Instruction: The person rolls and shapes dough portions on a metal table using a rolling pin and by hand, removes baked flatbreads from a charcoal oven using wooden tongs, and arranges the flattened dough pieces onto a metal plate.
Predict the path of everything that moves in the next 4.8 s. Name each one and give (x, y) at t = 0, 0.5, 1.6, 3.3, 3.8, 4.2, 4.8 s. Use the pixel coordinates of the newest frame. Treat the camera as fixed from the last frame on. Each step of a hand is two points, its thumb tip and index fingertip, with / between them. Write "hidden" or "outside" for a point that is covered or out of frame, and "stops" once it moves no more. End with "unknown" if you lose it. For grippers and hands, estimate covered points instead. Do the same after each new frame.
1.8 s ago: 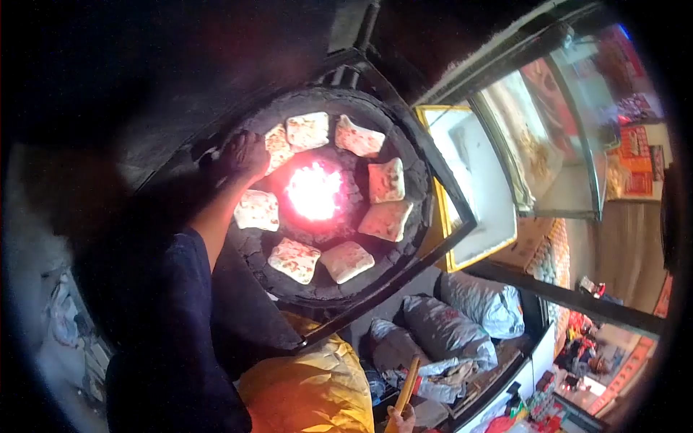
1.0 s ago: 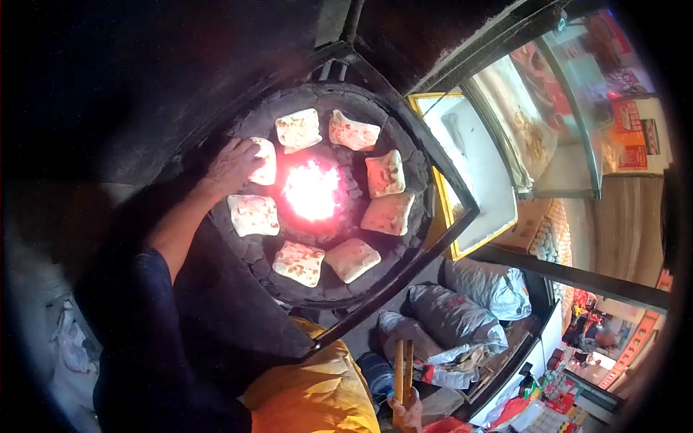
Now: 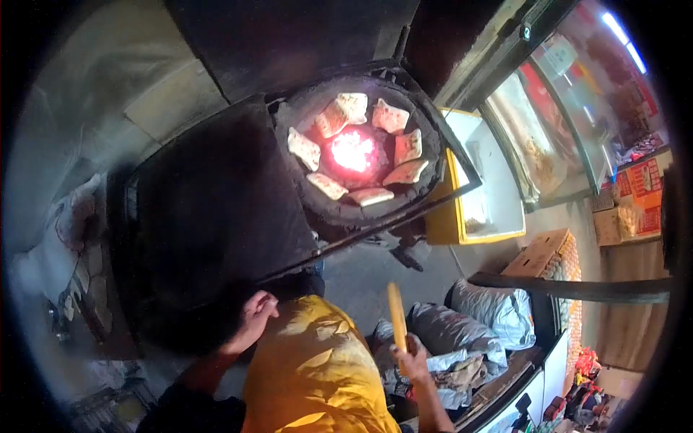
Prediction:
wooden tongs: (398, 325) (380, 165) (378, 76) (419, 272) (248, 345) (188, 346) (171, 335)
black sliding oven cover plate: (222, 211) (222, 211) (223, 211) (361, 141) stops
left hand: (276, 302)/(277, 308) (223, 315)/(225, 316) (144, 258)/(139, 257) (332, 191)/(341, 193) unknown
right hand: (393, 347)/(402, 337) (384, 192)/(400, 185) (375, 105)/(380, 110) (438, 289)/(436, 288) (261, 353)/(269, 357) (186, 336)/(192, 349) (173, 337)/(181, 343)

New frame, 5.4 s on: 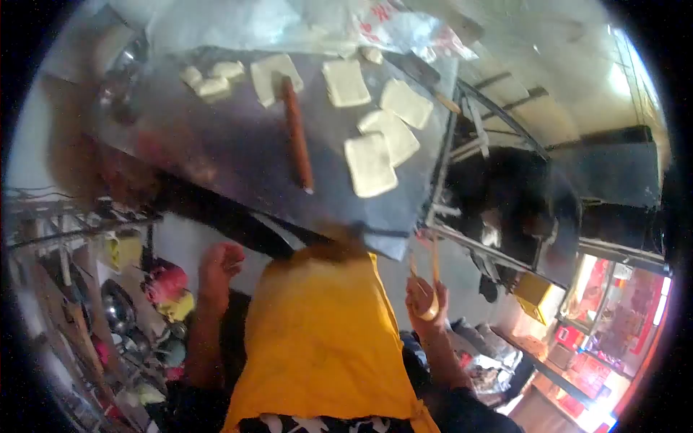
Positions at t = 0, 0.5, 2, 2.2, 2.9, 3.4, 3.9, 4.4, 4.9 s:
wooden tongs: (424, 277) (442, 225) hidden hidden hidden hidden hidden hidden hidden
wooden rolling pin: (297, 134) (297, 134) (283, 160) (283, 158) (278, 152) (286, 150) (259, 128) (243, 100) (234, 111)
flattened dough sheet: (275, 78) (275, 78) (282, 87) (338, 130) (355, 149) stops
dough portion: (227, 69) (227, 69) (227, 69) (227, 69) (234, 80) (232, 113) stops
left hand: (222, 248)/(232, 245) (218, 165)/(223, 165) (281, 73)/(288, 66) (333, 98)/(345, 97) (235, 82)/(247, 65) (226, 127)/(235, 101) (243, 96)/(250, 81) (245, 72)/(250, 57) (238, 81)/(243, 61)
right hand: (441, 283)/(415, 279) (454, 236)/(439, 233) (291, 184)/(309, 174) (293, 185)/(308, 172) (296, 186)/(312, 173) (297, 181)/(316, 169) (283, 167)/(294, 152) (250, 114)/(279, 97) (249, 132)/(258, 114)

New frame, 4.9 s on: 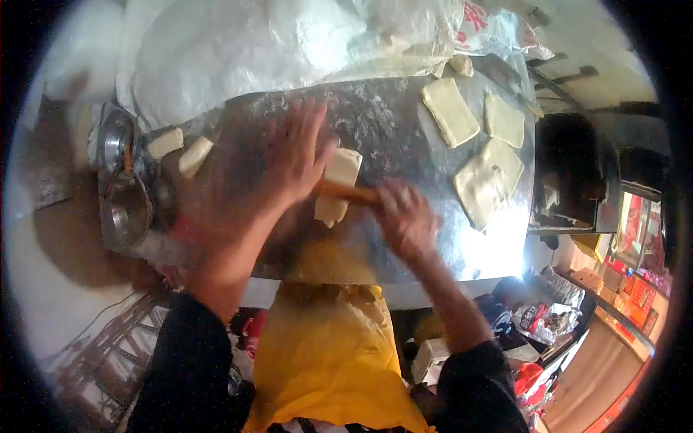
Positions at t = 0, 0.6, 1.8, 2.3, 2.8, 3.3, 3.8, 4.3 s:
wooden rolling pin: (349, 194) (371, 131) (391, 117) (417, 164) (418, 170) (377, 206) (343, 197) (345, 169)
dough portion: (338, 186) (339, 189) (337, 194) (339, 201) (342, 208) (335, 189) stops
left hand: (329, 145)/(324, 113) (330, 227)/(326, 215) (328, 211)/(341, 201) (379, 190)/(378, 151) (382, 187)/(379, 144) (319, 164)/(305, 131) (316, 170)/(310, 135) (328, 135)/(317, 100)
right hand: (376, 214)/(380, 188) (370, 197)/(386, 170) (381, 193)/(396, 164) (434, 210)/(446, 192) (431, 216)/(448, 194) (418, 240)/(428, 216) (366, 204)/(387, 172) (374, 147)/(396, 115)

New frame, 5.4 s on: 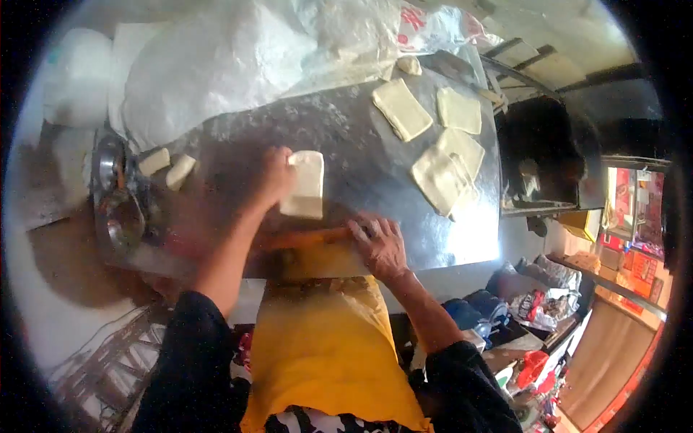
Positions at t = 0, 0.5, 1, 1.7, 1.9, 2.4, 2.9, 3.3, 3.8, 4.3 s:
wooden rolling pin: (319, 236) (330, 251) (311, 179) (313, 168) (314, 184) (320, 255) (318, 268) (312, 275) (280, 239) (266, 214)
dough portion: (303, 184) (307, 188) (308, 185) (308, 185) (308, 185) (310, 187) (269, 191) stops
left hand: (292, 166)/(288, 153) (327, 223)/(329, 202) (288, 156)/(273, 127) (295, 148)/(282, 115) (295, 182)/(280, 142) (291, 166)/(288, 153) (243, 220)/(244, 220) (268, 225)/(254, 195) (222, 204)/(210, 180) (255, 234)/(234, 202)
right hand: (361, 241)/(353, 223) (363, 266)/(364, 245) (335, 181)/(356, 151) (337, 165)/(355, 132) (337, 190)/(356, 157) (363, 262)/(358, 240) (361, 278)/(359, 260) (354, 288)/(353, 271) (322, 250)/(317, 224) (302, 231)/(310, 191)

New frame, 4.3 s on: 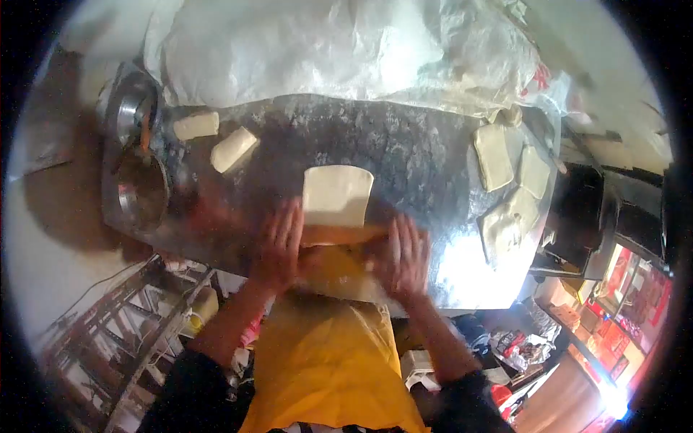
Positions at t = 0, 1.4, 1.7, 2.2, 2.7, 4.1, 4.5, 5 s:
wooden rolling pin: (341, 235) (438, 316) (439, 297) (414, 232) (417, 230) (378, 204) (374, 235) (354, 262)
dough portion: (337, 200) (376, 182) (440, 149) stops
dough portion: (234, 149) (234, 149) (246, 144) (265, 136) (347, 171) (352, 227) stops
left hand: (320, 252)/(301, 208) (395, 165)/(395, 151) (268, 142)/(263, 114) (271, 149)/(262, 122) (355, 183)/(361, 156) (369, 143)/(359, 112) (366, 185)/(364, 146) (346, 241)/(342, 200)
right hand: (370, 258)/(393, 221) (425, 344)/(435, 338) (430, 330)/(443, 323) (431, 272)/(448, 254) (435, 265)/(452, 250) (397, 219)/(427, 182) (390, 257)/(402, 232) (386, 281)/(392, 259)

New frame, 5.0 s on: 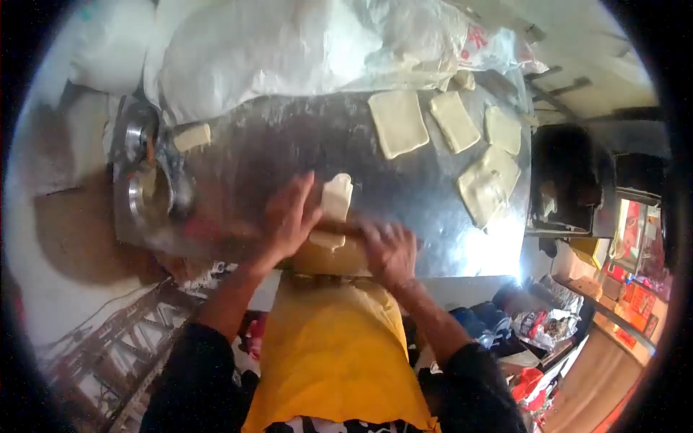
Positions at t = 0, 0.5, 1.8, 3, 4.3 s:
wooden rolling pin: (330, 227) (366, 159) (435, 135) (384, 231) (348, 250)
left hand: (321, 210)/(311, 174) (313, 172)/(302, 151) (334, 193)/(335, 181) (343, 193)/(329, 162) (324, 199)/(322, 183)
right hand: (367, 245)/(367, 221) (395, 193)/(396, 172) (375, 194)/(386, 180) (420, 262)/(425, 246) (388, 258)/(381, 239)

